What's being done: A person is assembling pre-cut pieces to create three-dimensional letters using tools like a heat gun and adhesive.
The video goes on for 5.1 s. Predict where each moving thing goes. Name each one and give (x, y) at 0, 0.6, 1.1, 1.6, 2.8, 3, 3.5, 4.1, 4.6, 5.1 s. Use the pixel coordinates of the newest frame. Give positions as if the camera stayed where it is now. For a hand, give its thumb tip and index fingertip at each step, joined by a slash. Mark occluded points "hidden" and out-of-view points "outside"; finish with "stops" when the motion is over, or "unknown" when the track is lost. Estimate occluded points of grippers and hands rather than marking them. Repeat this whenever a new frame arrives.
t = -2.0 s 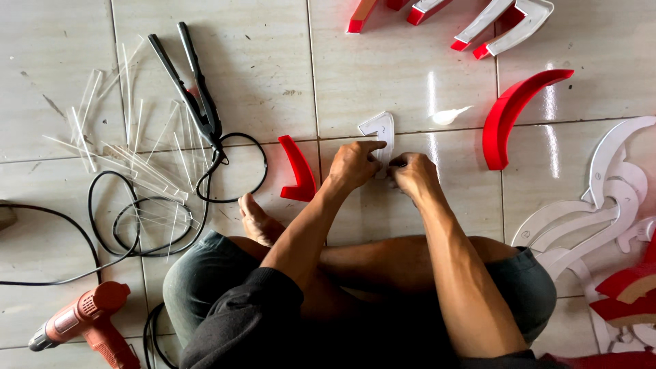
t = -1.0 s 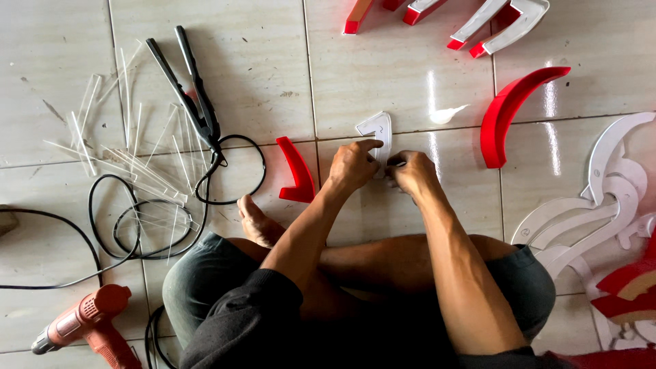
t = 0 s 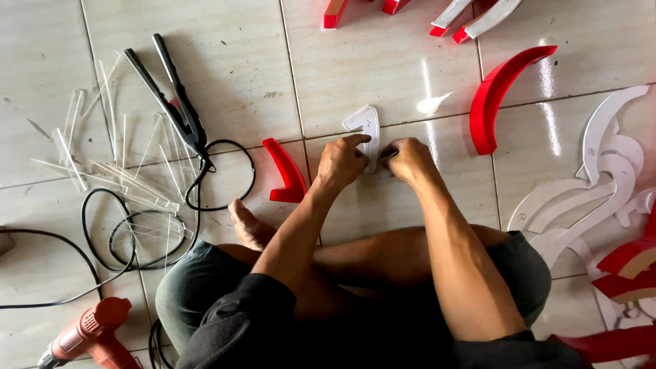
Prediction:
small white glue bottle: (430, 105) (430, 105) (421, 143) (396, 184) (394, 188) (394, 189) (399, 183) (394, 170) (398, 172) (435, 128)
right hand: (384, 161)/(380, 154) (429, 130)/(456, 98) (412, 159)/(420, 159) (389, 192)/(404, 195) (385, 190)/(399, 193) (385, 191)/(398, 195) (388, 184)/(401, 193) (388, 173)/(396, 180) (388, 177)/(399, 184) (428, 137)/(426, 122)

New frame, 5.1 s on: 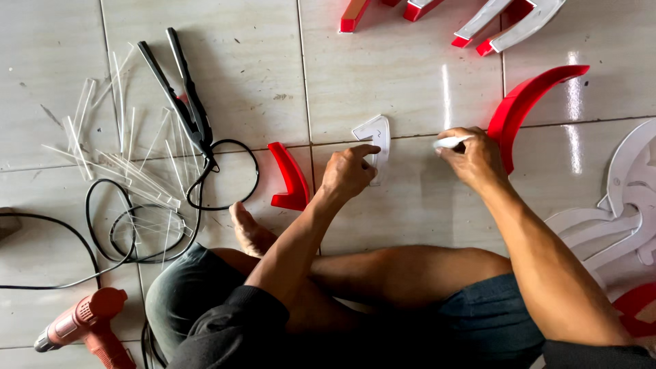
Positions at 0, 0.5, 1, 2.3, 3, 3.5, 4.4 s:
right hand: (441, 151)/(440, 135) (404, 188)/(404, 179) (383, 176)/(384, 176) (381, 176)/(384, 178) (382, 176)/(386, 176) (379, 177)/(388, 172) (381, 176)/(390, 173)

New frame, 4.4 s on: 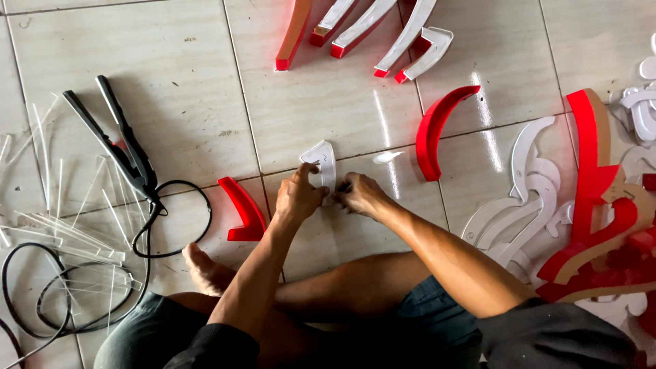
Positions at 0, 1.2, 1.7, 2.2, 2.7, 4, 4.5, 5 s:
small white hook-shaped letter piece: (326, 167) (325, 168) (313, 162) (308, 189) stops
small white glue bottle: (385, 158) (385, 158) (385, 158) (385, 158) (385, 158) (385, 158) (386, 162) (352, 171)
left hand: (324, 190)/(316, 172) (338, 209)/(318, 179) (298, 195)/(299, 175) (290, 188)/(291, 179) (295, 180)/(292, 176) stops
right hand: (330, 197)/(338, 193) (329, 198)/(337, 193) (336, 175)/(309, 161) (327, 217)/(328, 203) (325, 217)/(327, 208) (323, 219)/(321, 207) (375, 181)/(391, 154) (345, 184)/(345, 173)

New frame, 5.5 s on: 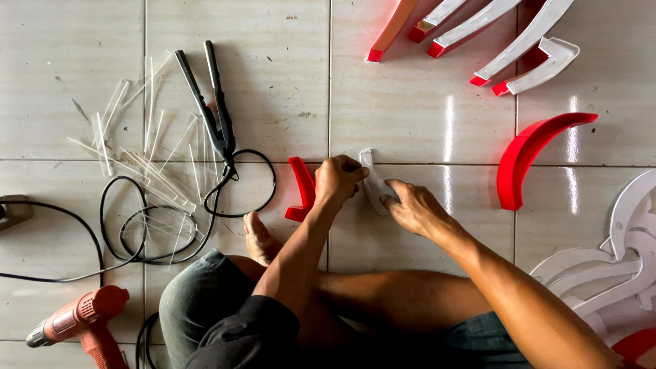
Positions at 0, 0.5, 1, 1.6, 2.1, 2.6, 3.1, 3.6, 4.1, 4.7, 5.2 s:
small white glue bottle: (388, 191) (387, 188) (392, 191) (402, 193) (387, 189) (449, 167) stops
left hand: (368, 171)/(361, 169) (368, 171)/(361, 169) (368, 171)/(362, 169) (368, 171)/(360, 169) (368, 171)/(360, 169) (366, 173)/(358, 168) (366, 172)/(358, 168) (363, 173)/(357, 167) (262, 148)/(253, 118) (241, 130)/(233, 103) (255, 143)/(255, 113)
right hand: (383, 199)/(385, 186) (388, 196)/(386, 188) (392, 199)/(389, 198) (402, 204)/(398, 194) (386, 198)/(385, 193) (444, 176)/(450, 162) (443, 174)/(449, 162) (446, 187)/(460, 164) (373, 221)/(391, 198) (376, 195)/(362, 167) (292, 224)/(288, 199)

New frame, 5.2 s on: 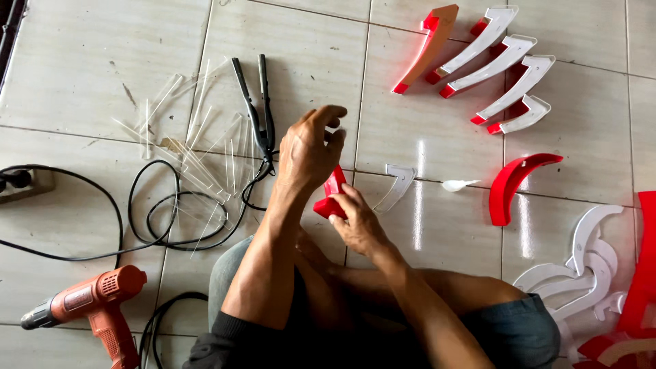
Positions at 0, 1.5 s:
small red hook-shaped letter shell: (334, 193) (548, 140)
left hand: (340, 135)/(344, 112) (453, 184)/(437, 144)
right hand: (331, 218)/(330, 195) (544, 154)/(547, 157)

